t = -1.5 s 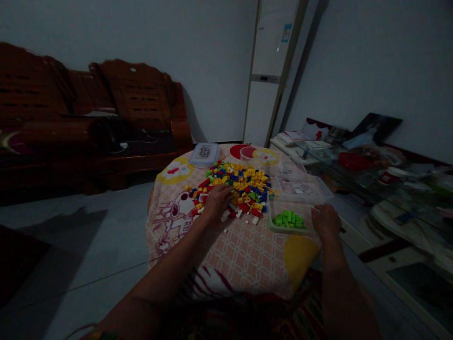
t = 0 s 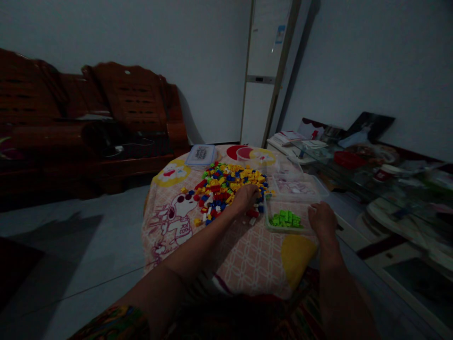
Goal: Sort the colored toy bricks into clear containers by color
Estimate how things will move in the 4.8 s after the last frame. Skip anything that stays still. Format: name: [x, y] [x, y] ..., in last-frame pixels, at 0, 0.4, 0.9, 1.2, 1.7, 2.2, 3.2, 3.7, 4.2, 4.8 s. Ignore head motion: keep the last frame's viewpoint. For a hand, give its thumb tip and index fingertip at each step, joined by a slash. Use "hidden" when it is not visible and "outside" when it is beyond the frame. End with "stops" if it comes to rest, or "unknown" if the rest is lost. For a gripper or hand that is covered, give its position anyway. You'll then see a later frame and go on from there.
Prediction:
yellow toy brick: [256, 193] [281, 178] [296, 190] stops
yellow toy brick: hidden hidden hidden hidden [198, 222] [198, 222] [198, 222] [202, 221] [209, 202] [287, 182]
left hand: [257, 194]/[257, 196] [278, 184]/[284, 177] [238, 191]/[242, 190] [235, 200]/[234, 200] [239, 203]/[235, 200] [242, 196]/[239, 193] [238, 200]/[242, 197] [203, 223]/[200, 222] [211, 204]/[211, 204] [278, 189]/[279, 171]

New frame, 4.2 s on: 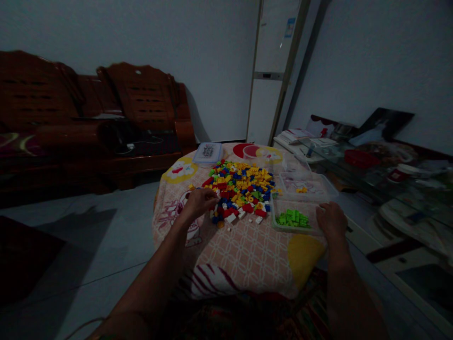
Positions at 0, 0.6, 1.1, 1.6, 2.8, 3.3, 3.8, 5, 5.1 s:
yellow toy brick: [216, 199] [294, 180] stops
left hand: [217, 201]/[217, 201] [285, 188]/[286, 169] [218, 186]/[219, 178] [192, 188]/[192, 186] [236, 188]/[238, 180] [204, 199]/[204, 194] [212, 200]/[215, 191] [254, 190]/[255, 189] [266, 188]/[268, 188]

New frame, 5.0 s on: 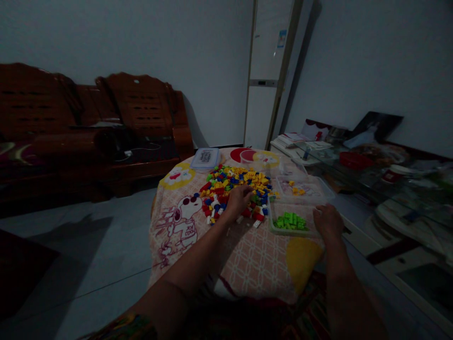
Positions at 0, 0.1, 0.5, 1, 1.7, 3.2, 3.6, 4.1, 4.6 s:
left hand: [251, 194]/[253, 193] [263, 192]/[265, 191] [266, 189]/[270, 177] [238, 208]/[240, 207] [256, 199]/[258, 195] [277, 195]/[280, 188] [267, 208]/[273, 196] [229, 236]/[222, 210] [245, 206]/[250, 185]

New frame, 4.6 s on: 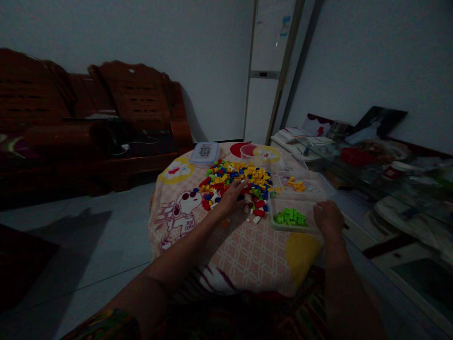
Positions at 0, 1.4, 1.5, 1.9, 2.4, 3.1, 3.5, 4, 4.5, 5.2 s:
left hand: [244, 201]/[250, 180] [229, 204]/[230, 200] [230, 206]/[232, 203] [240, 196]/[241, 192] [279, 187]/[284, 175] [226, 210]/[229, 210] [231, 200]/[232, 198] [284, 189]/[287, 184] [242, 192]/[245, 189] [209, 204]/[212, 203]

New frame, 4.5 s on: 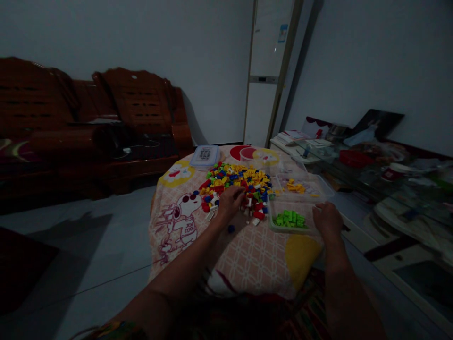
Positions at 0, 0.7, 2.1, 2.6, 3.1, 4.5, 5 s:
left hand: [242, 193]/[245, 191] [210, 206]/[212, 205] [259, 195]/[264, 189] [259, 213]/[264, 210] [258, 214]/[264, 211] [231, 213]/[234, 206] [234, 213]/[235, 209]
right hand: [315, 207]/[316, 206] [315, 208]/[317, 207] [315, 207]/[315, 206] [315, 192]/[320, 191] [312, 189]/[316, 192] [319, 204]/[321, 205] [319, 206]/[320, 206]

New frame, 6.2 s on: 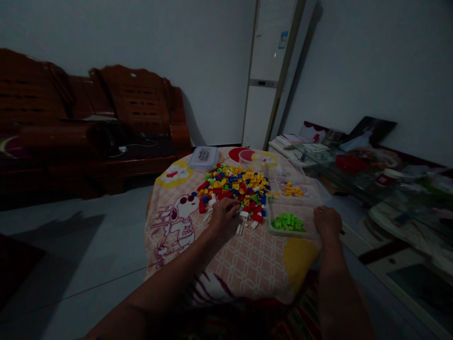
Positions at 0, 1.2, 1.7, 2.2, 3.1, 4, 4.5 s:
right hand: [317, 209]/[317, 210] [317, 211]/[318, 213] [312, 204]/[313, 202] [257, 192]/[254, 193] [273, 172]/[270, 170] [270, 180]/[268, 180] [246, 222]/[245, 219]

